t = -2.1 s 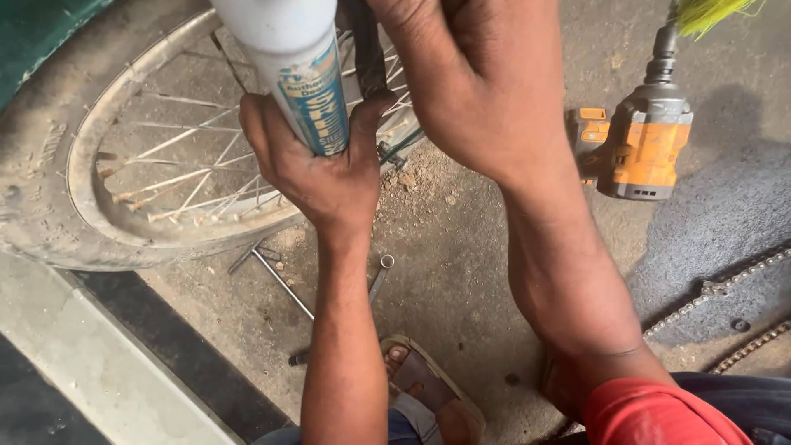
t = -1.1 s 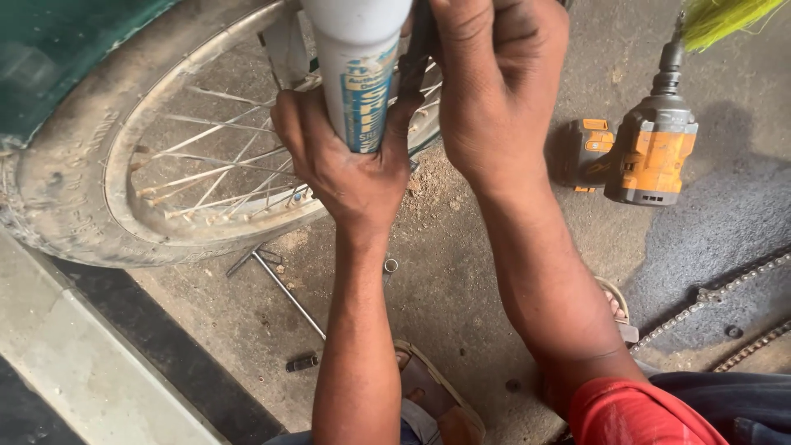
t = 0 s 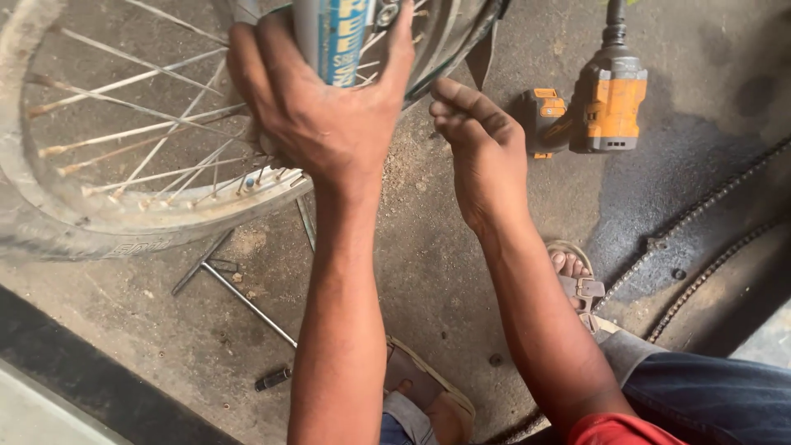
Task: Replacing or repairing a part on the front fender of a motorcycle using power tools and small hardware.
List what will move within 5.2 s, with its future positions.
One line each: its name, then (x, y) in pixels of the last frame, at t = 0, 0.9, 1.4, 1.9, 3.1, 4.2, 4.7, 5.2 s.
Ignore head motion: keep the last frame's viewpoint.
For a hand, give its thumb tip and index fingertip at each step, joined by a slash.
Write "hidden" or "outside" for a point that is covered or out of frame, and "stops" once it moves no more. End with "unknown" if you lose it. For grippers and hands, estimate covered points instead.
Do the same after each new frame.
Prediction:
small silver bolt: hidden (455, 21) (386, 28) (358, 11) outside stops
left hand: (404, 8)/(309, 20) (405, 7)/(292, 18) (401, 7)/(285, 7) (372, 8)/(292, 19) (374, 48)/(260, 48) (384, 96)/(463, 86) (348, 95)/(435, 61) (404, 122)/(429, 40)
right hand: (446, 116)/(442, 85) (440, 37)/(442, 14) (408, 32)/(420, 21) (372, 18)/(386, 8) (393, 40)/(415, 44) (438, 158)/(435, 140) (428, 163)/(422, 140) (425, 143)/(436, 125)

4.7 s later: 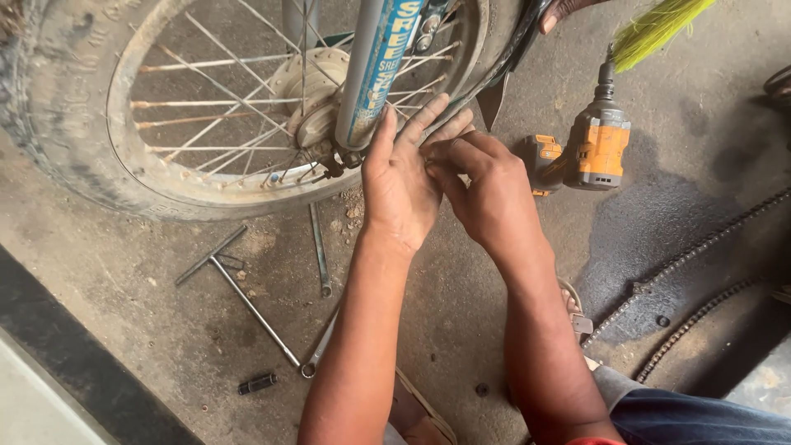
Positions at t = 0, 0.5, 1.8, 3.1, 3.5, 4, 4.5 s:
left hand: (381, 110)/(448, 100) (421, 128)/(445, 79) (414, 41)/(360, 24) (410, 39)/(354, 23) (411, 39)/(358, 25) (409, 44)/(350, 28) (419, 49)/(353, 30)
right hand: (434, 171)/(431, 152) (434, 152)/(444, 139) (419, 14)/(392, 20) (410, 16)/(386, 32) (415, 13)/(382, 23) (414, 22)/(388, 32) (404, 33)/(387, 37)

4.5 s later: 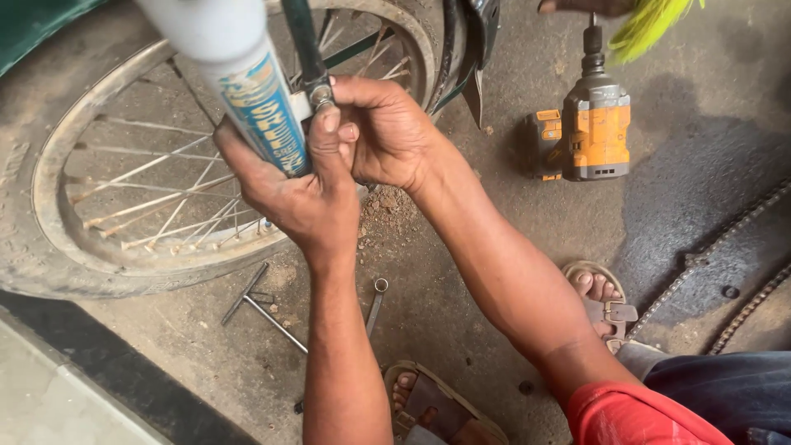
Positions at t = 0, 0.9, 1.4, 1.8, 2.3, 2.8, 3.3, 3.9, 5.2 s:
small silver bolt: (324, 105) (344, 121) (337, 121) (337, 125) (330, 129) (319, 126) (333, 113) (328, 111) (316, 106)
small metal nut: hidden hidden hidden hidden hidden hidden (326, 108) hidden (322, 91)
left hand: (330, 119)/(267, 108) (347, 121)/(285, 102) (342, 126)/(270, 101) (342, 129)/(265, 99) (332, 133)/(256, 104) (326, 126)/(279, 116) (342, 115)/(297, 103) (334, 117)/(297, 104) (322, 113)/(275, 78)
right hand: (329, 87)/(312, 97) (350, 87)/(339, 107) (347, 87)/(335, 110) (349, 82)/(342, 118) (349, 85)/(323, 117) (326, 99)/(314, 117) (336, 76)/(298, 105) (326, 85)/(297, 99) (335, 79)/(312, 81)

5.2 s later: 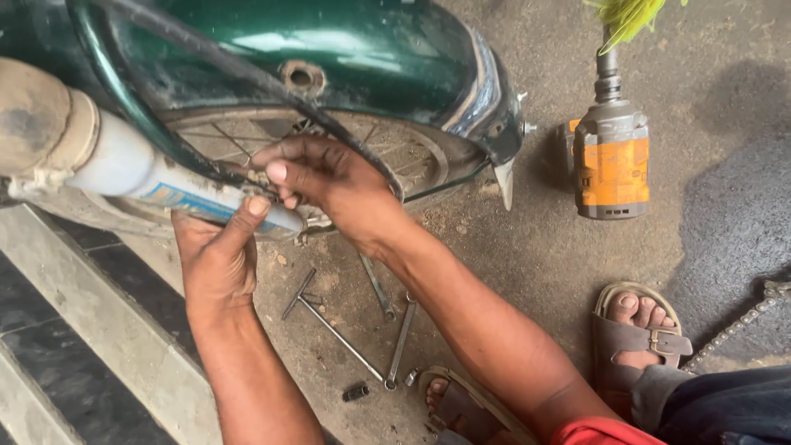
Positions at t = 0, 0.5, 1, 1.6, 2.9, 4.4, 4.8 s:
right hand: (271, 172)/(260, 167) (269, 165)/(272, 176) (270, 166)/(266, 170) (276, 167)/(271, 168) (276, 183)/(264, 168) (270, 177)/(247, 179) (269, 173)/(249, 180)

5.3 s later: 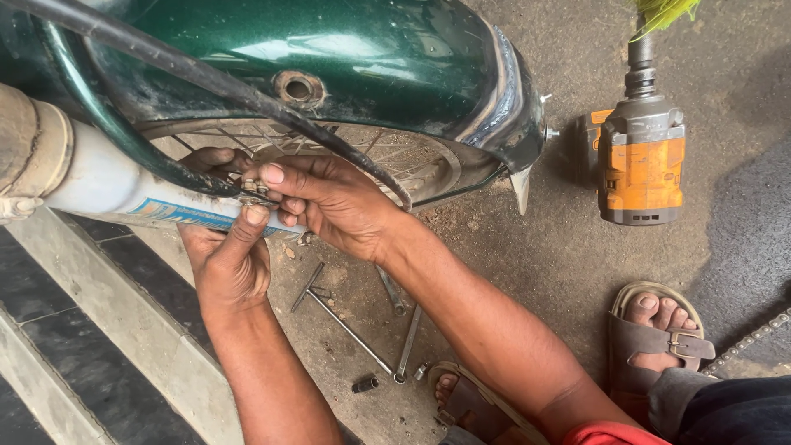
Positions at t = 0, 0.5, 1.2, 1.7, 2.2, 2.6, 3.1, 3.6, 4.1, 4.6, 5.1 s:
small silver bolt: (257, 199) (258, 202) (259, 202) (257, 201) (249, 203) (257, 199) (256, 203) (258, 205) (252, 206) (242, 209) (243, 205)
small metal nut: (261, 187) (254, 187) (262, 186) (260, 187) (253, 189) (260, 185) (253, 187) (263, 191) (246, 190) (247, 193) (241, 188)
left hand: (261, 206)/(221, 156) (262, 206)/(222, 159) (262, 205)/(219, 154) (260, 206)/(215, 156) (256, 206)/(222, 158) (258, 206)/(218, 155) (258, 209)/(219, 163) (261, 210)/(220, 160) (253, 214)/(226, 188) (247, 217)/(210, 189) (249, 214)/(216, 189)
right hand: (270, 172)/(251, 178) (260, 174)/(264, 190) (275, 161)/(263, 174) (268, 167)/(255, 184) (270, 161)/(255, 179) (275, 162)/(259, 175) (269, 181)/(264, 188) (275, 182)/(265, 187) (264, 184)/(258, 188) (259, 188)/(249, 189) (251, 183)/(249, 189)

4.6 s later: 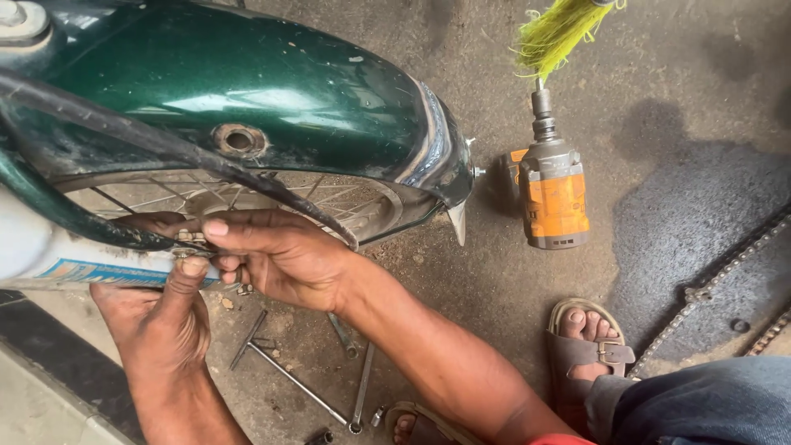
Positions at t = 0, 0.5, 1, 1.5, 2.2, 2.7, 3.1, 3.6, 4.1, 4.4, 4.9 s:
left hand: (198, 259)/(158, 234) (201, 255)/(165, 233) (198, 233)/(142, 205) (173, 298)/(35, 284) outside outside outside outside outside outside/(355, 439) outside
right hand: (211, 230)/(199, 232) (203, 225)/(199, 232) (225, 245)/(209, 233) (319, 254)/(315, 248) (364, 429)/(374, 411) unknown

